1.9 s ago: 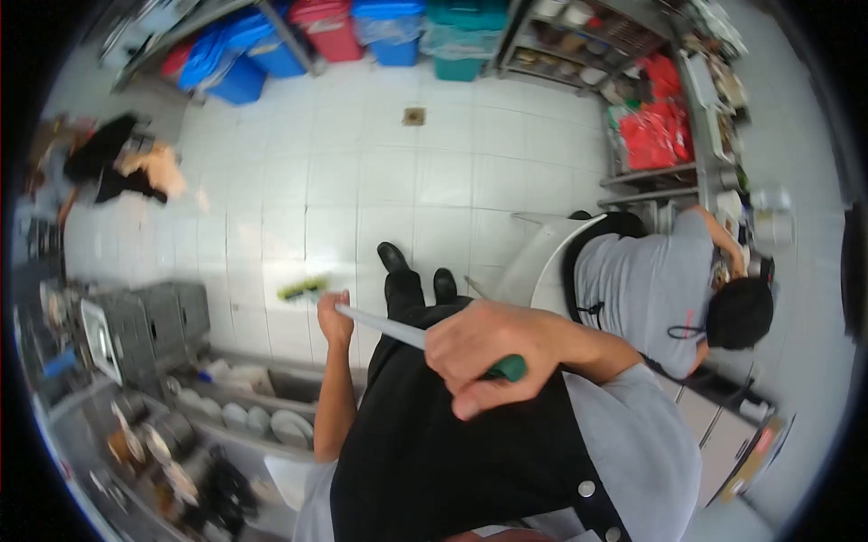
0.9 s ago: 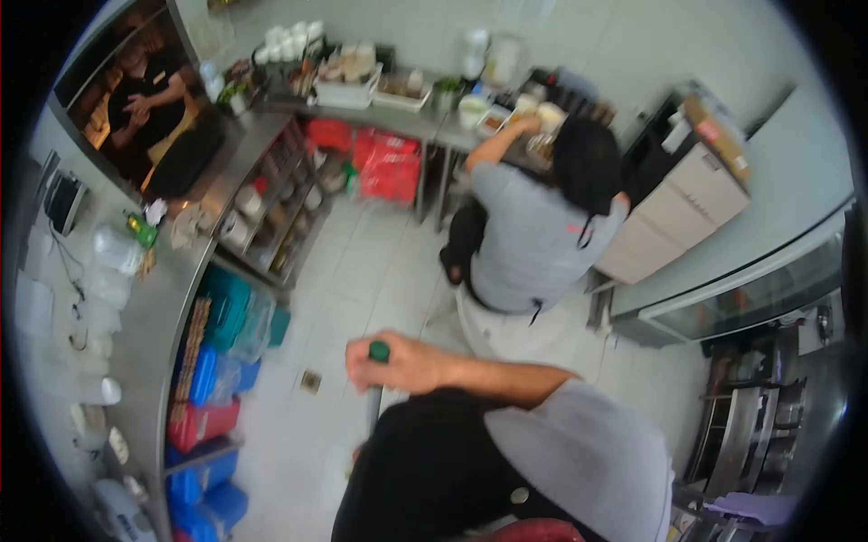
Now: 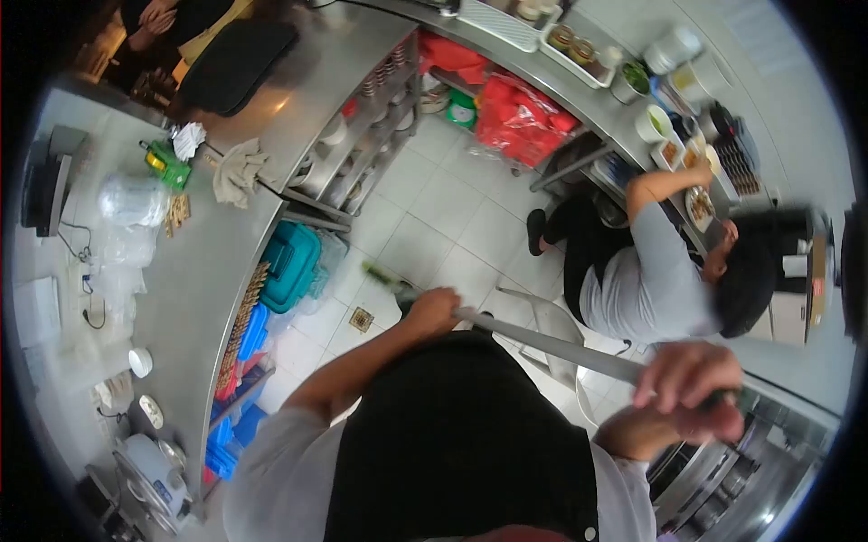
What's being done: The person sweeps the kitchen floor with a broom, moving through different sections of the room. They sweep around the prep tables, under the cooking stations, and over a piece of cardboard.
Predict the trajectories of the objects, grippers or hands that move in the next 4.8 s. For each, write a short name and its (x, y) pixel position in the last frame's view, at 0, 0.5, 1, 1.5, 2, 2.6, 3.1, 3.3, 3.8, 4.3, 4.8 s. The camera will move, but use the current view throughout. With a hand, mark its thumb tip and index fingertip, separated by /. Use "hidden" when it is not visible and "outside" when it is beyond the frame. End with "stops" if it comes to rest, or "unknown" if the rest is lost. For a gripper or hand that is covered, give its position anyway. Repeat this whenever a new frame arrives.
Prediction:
green broom with gray handle: (486, 322) (435, 174) (476, 214) (562, 330) (568, 355) (558, 392) (422, 400) (421, 387) (299, 382) (276, 413) (253, 431)
left hand: (463, 313)/(453, 309) (456, 180)/(447, 175) (509, 214)/(498, 218) (541, 299)/(530, 303) (549, 322)/(538, 319) (557, 342)/(548, 341) (408, 370)/(406, 373) (431, 340)/(428, 343) (332, 342)/(331, 351) (316, 360)/(319, 369) (274, 371)/(279, 374)
right hand: (735, 424)/(685, 403) (440, 188)/(458, 210) (689, 373)/(637, 347) (730, 415)/(695, 409) (674, 433)/(663, 424) (692, 521)/(679, 493) (488, 438)/(499, 432) (573, 497)/(557, 463) (257, 462)/(292, 439) (230, 502)/(222, 476) (164, 499)/(169, 465)

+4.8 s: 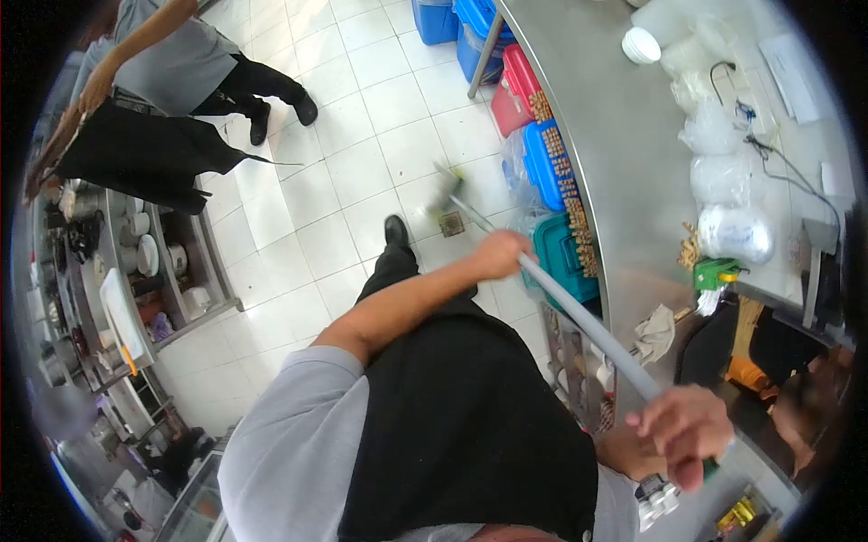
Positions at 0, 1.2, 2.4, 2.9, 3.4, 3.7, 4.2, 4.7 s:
green broom with gray handle: (534, 271) (403, 10) (405, 81) (327, 66) (397, 80) (456, 49) (449, 25) (301, 52)
left hand: (531, 264)/(523, 260) (443, 50)/(428, 56) (419, 130)/(414, 146) (362, 85)/(359, 100) (425, 119)/(420, 136) (471, 100)/(469, 104) (470, 66)/(461, 74) (350, 72)/(347, 87)

